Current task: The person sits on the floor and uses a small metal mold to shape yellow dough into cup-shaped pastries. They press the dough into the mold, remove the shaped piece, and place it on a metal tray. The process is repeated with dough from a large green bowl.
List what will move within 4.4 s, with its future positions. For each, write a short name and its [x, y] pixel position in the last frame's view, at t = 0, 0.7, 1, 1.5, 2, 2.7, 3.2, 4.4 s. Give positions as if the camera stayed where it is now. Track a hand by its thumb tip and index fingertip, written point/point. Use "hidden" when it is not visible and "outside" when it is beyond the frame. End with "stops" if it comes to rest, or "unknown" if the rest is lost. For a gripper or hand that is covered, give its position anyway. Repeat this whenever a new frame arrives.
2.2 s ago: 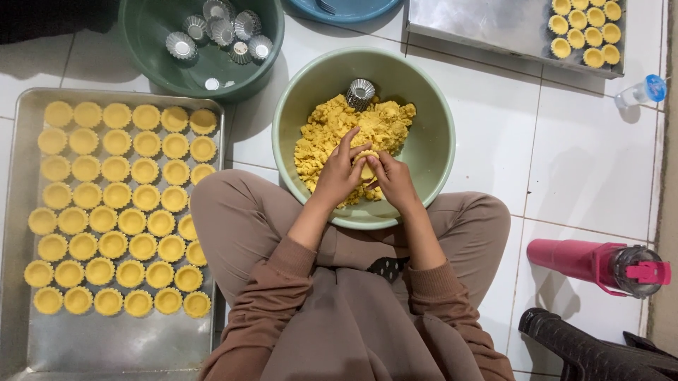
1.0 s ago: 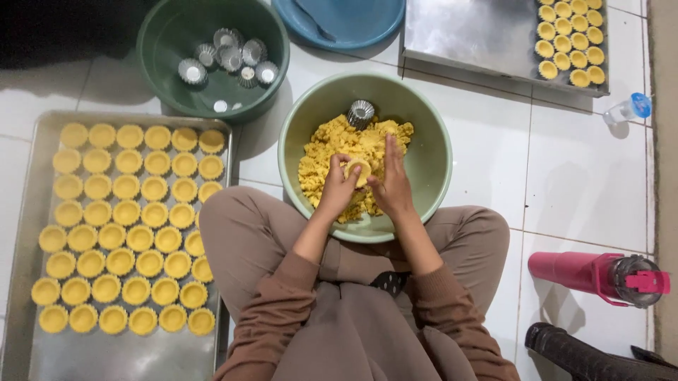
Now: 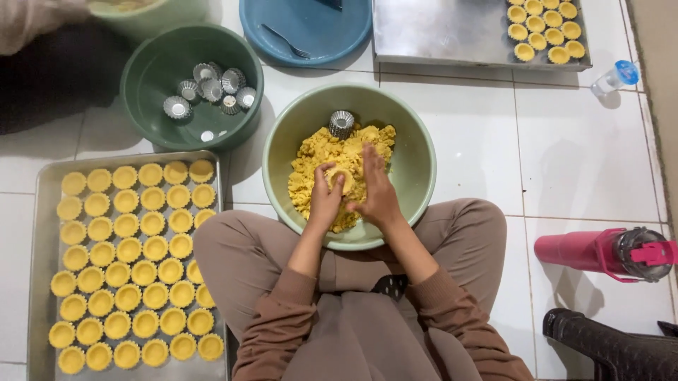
left hand: [338, 175]/[333, 166] [340, 175]/[337, 167] [315, 168]/[341, 168] [321, 169]/[344, 168] stops
right hand: [344, 215]/[362, 148] [346, 218]/[359, 152] [401, 187]/[370, 141] [408, 174]/[359, 138] [405, 173]/[367, 132] [400, 168]/[354, 132] [401, 173]/[370, 131] [347, 176]/[335, 158]

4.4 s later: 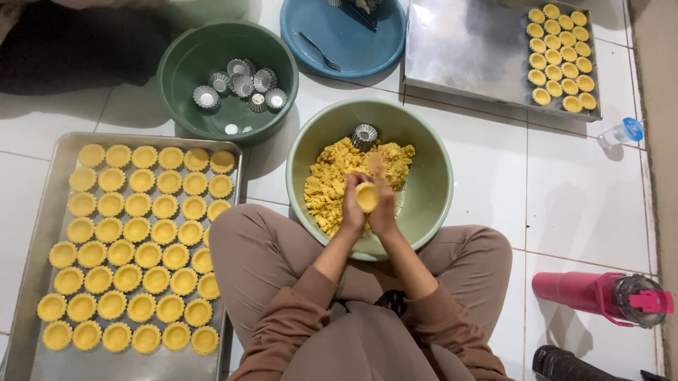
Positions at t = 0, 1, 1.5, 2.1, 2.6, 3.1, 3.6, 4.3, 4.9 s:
fluted metal tart mold lined with yellow dough: [367, 197] [362, 201] [365, 212] [371, 197] [372, 196] [373, 197] stops
left hand: [344, 180]/[355, 183] [355, 174]/[379, 170] [343, 169]/[390, 189] [369, 194]/[371, 182] [374, 191]/[375, 185] [374, 193]/[377, 184] [373, 192]/[374, 172] [373, 193]/[365, 168] [376, 195]/[369, 162]
right hand: [374, 187]/[361, 168] [393, 203]/[379, 151] [368, 213]/[363, 184] [387, 185]/[384, 188] [380, 193]/[379, 185] stops

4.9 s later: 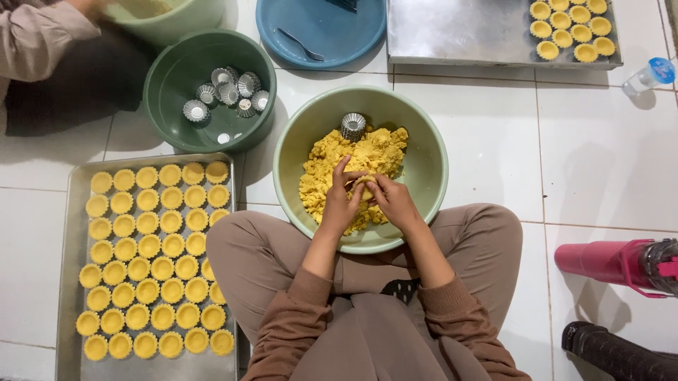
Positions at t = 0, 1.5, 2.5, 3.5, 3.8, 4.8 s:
fluted metal tart mold lined with yellow dough: [366, 188] [352, 183] [357, 185] [357, 203] [357, 198] [359, 187]
left hand: [362, 186]/[348, 154] [353, 180]/[357, 172] [361, 183]/[358, 172] [333, 169]/[361, 181] [319, 166]/[367, 184] [351, 174]/[362, 173]
right hand: [370, 183]/[366, 176] [349, 229]/[351, 164] [352, 222]/[360, 160] [391, 193]/[342, 162] [423, 173]/[374, 128] [408, 179]/[361, 141]

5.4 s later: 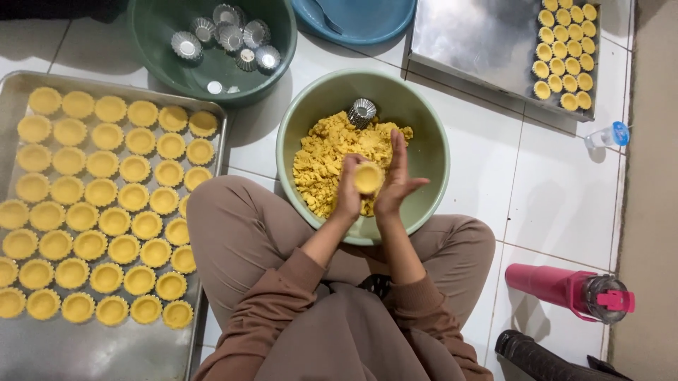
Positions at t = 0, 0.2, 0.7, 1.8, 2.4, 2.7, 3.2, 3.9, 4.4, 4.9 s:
fluted metal tart mold lined with yellow dough: [368, 178] [366, 178] [358, 175] [373, 178] [374, 177] [374, 179] [373, 181] [365, 198] [363, 179] [357, 175]
left hand: [344, 158]/[361, 161] [352, 161]/[362, 164] [341, 159]/[355, 161] [371, 176]/[378, 166] [377, 179]/[383, 162] [370, 178]/[378, 154] [373, 183]/[382, 154] [358, 148]/[372, 179] [344, 159]/[362, 168] [345, 155]/[357, 158]
right hand: [428, 182]/[383, 133] [431, 176]/[380, 129] [392, 156]/[369, 139] [378, 176]/[380, 164] [382, 173]/[377, 166] [381, 176]/[375, 168] [378, 178]/[372, 171] [417, 187]/[363, 155] [434, 174]/[389, 128] [417, 180]/[377, 128]

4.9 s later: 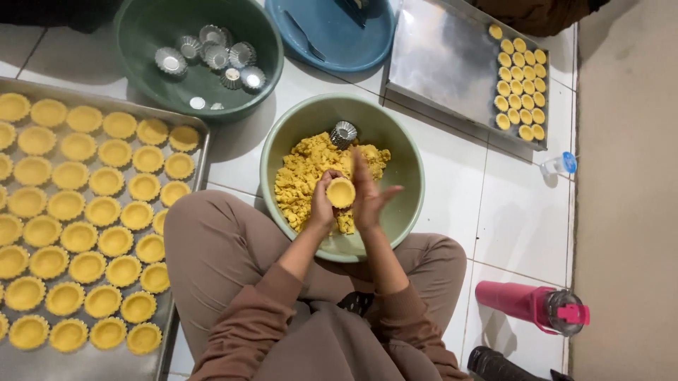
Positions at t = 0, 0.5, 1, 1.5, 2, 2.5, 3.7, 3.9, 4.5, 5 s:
fluted metal tart mold lined with yellow dough: [340, 193] [339, 190] [351, 189] [357, 197] [352, 188] [350, 188] [358, 193] stops
left hand: [329, 173]/[341, 177] [325, 173]/[340, 175] [334, 175]/[346, 176] [340, 181]/[348, 180] [320, 175]/[343, 174] [342, 173]/[345, 176] [355, 191]/[358, 166] [355, 193]/[359, 167] [357, 195]/[356, 163] [368, 192]/[357, 160]
right hand: [398, 198]/[360, 149] [395, 202]/[360, 151] [404, 199]/[372, 150] [415, 201]/[385, 155] [404, 193]/[374, 150] [357, 184]/[356, 174] [362, 192]/[362, 184] stops

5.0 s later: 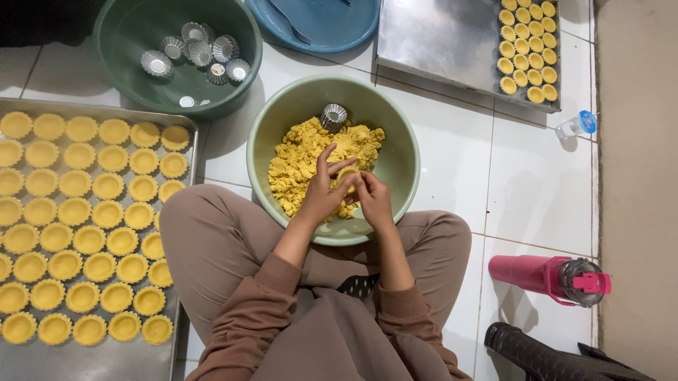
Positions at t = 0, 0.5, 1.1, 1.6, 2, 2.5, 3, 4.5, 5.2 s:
fluted metal tart mold lined with yellow dough: [349, 180] [342, 199] [349, 183] [335, 182] [338, 184] [341, 184] [345, 183] outside outside
left hand: [354, 177]/[340, 146] [325, 162]/[359, 175] [337, 165]/[351, 170] [327, 164]/[343, 166] [323, 164]/[339, 166] [328, 164]/[336, 169] [329, 167]/[340, 169] outside outside
right hand: [356, 177]/[350, 172] [372, 193]/[328, 166] [404, 182]/[369, 136] [396, 182]/[361, 138] [382, 183]/[346, 138] [394, 186]/[349, 138] [397, 189]/[357, 140] [349, 195]/[348, 192] [353, 196]/[353, 192]

